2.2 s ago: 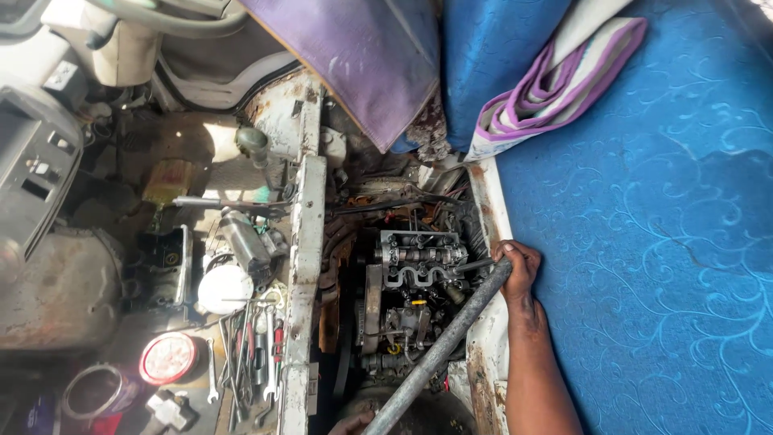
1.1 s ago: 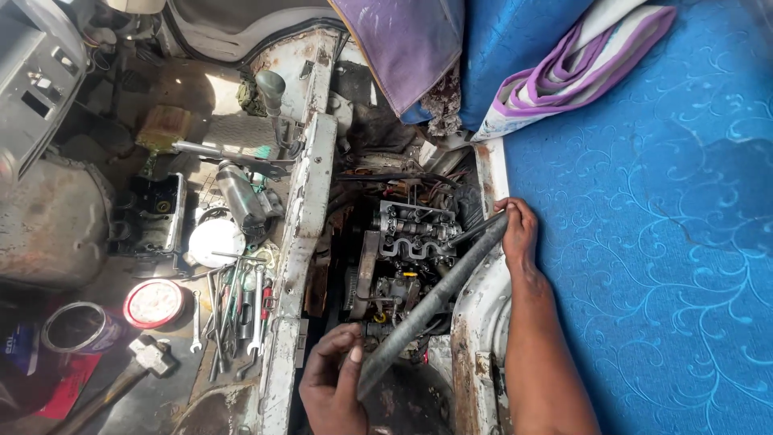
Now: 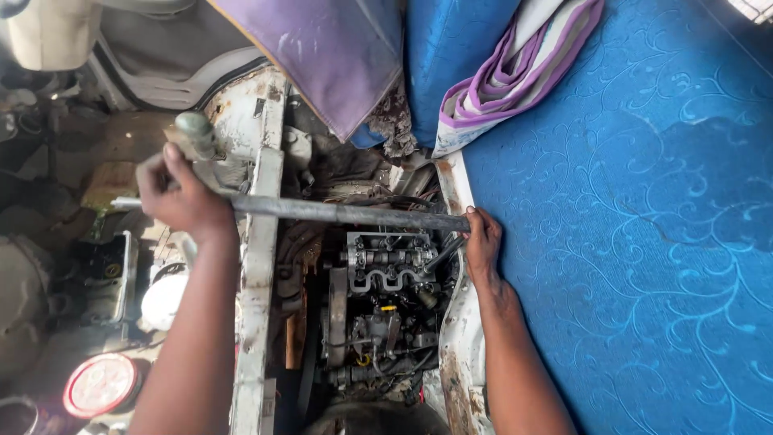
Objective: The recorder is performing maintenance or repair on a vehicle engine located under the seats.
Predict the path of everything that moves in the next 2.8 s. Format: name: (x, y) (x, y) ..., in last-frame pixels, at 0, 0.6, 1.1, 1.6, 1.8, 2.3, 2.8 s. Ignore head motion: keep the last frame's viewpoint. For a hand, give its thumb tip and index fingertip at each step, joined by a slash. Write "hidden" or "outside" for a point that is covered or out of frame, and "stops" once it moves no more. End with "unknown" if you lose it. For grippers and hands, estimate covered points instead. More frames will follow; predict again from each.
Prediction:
long grey metal pipe: (338, 213) (348, 179) (353, 204) (367, 232) (376, 229) (353, 231) (353, 236)
left hand: (169, 148)/(179, 164) (217, 80)/(216, 90) (250, 159)/(243, 150) outside/(61, 367) outside (223, 285)/(187, 248) (222, 256)/(209, 235)

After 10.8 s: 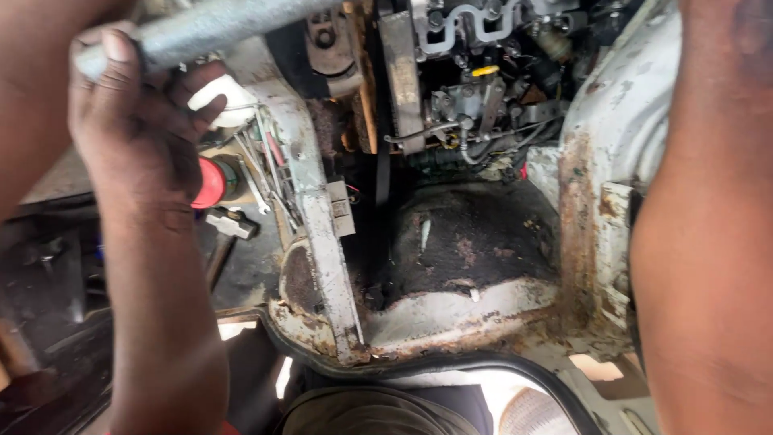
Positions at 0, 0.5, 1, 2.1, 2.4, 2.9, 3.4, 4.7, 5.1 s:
long grey metal pipe: (230, 22) (402, 29) (393, 56) (510, 178) (565, 183) (551, 192) (526, 144) (549, 167) (556, 150)
left hand: (116, 49)/(137, 40) (181, 93)/(182, 87) (221, 131)/(225, 111) (381, 335)/(367, 305) (462, 365)/(447, 326) (446, 355)/(439, 298) (418, 306)/(414, 290) (400, 352)/(386, 340) (456, 371)/(449, 363)

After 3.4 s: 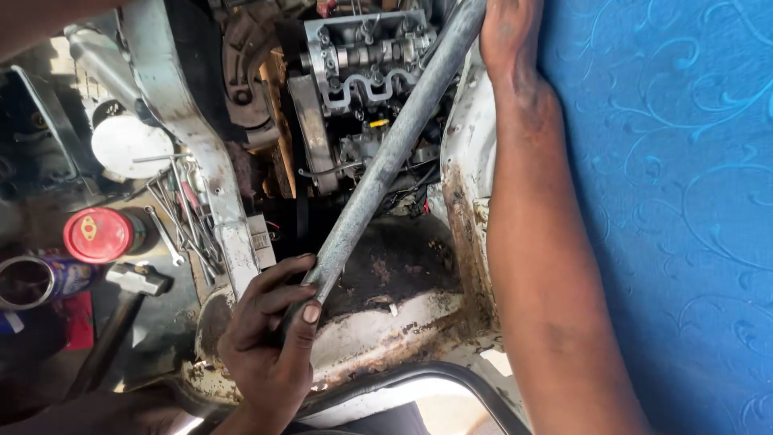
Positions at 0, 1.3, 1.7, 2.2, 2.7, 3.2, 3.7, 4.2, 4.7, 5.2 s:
long grey metal pipe: (386, 167) (378, 171) (397, 165) (385, 169) (379, 169) (383, 172) (381, 171) (372, 162) (362, 153) (302, 135)
left hand: (313, 302)/(310, 290) (290, 329)/(279, 323) (346, 345)/(340, 340) (288, 326)/(287, 312) (263, 305)/(257, 292) (276, 340)/(269, 329) (286, 352)/(283, 344) (261, 296)/(249, 303) (238, 273)/(215, 282) (84, 215)/(71, 222)

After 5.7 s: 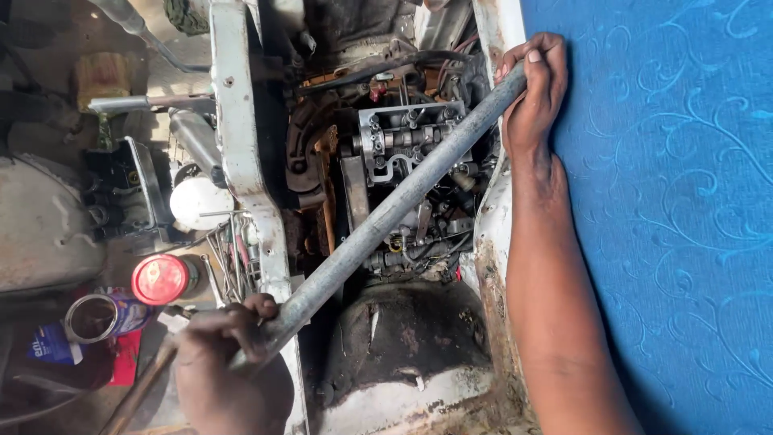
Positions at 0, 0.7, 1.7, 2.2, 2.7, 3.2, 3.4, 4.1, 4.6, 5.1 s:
long grey metal pipe: (386, 215) (360, 203) (322, 77) (341, 8) outside (344, 155) (378, 212) (439, 239) (443, 242) (433, 230)
dark L-shaped socket wrench: hidden (473, 146) (477, 122) (476, 113) (475, 116) (474, 101) (473, 95) (456, 90) (456, 85) (460, 84)
left hand: (204, 336)/(235, 334) (156, 275)/(176, 292) outside/(100, 37) unknown
right hand: (537, 55)/(518, 65) (521, 67)/(510, 95) (534, 63)/(515, 86) (535, 55)/(517, 79) (528, 57)/(511, 81) (563, 37)/(536, 61) (545, 46)/(521, 70) (485, 45)/(478, 37) (485, 43)/(467, 39) (492, 36)/(469, 45)

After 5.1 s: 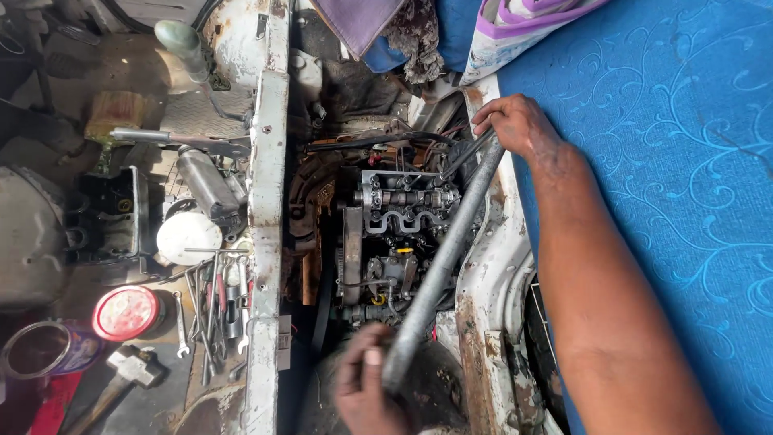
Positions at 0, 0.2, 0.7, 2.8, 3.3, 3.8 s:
long grey metal pipe: (444, 263) (428, 260) (428, 248) (375, 39) (348, 92) (410, 245)
left hand: (375, 353)/(375, 342) (331, 360)/(318, 353) (310, 365)/(318, 354) unknown
right hand: (496, 121)/(477, 125) (501, 115)/(482, 117) (507, 116)/(490, 121) (515, 95)/(500, 112) (532, 97)/(515, 115) (518, 114)/(499, 133)

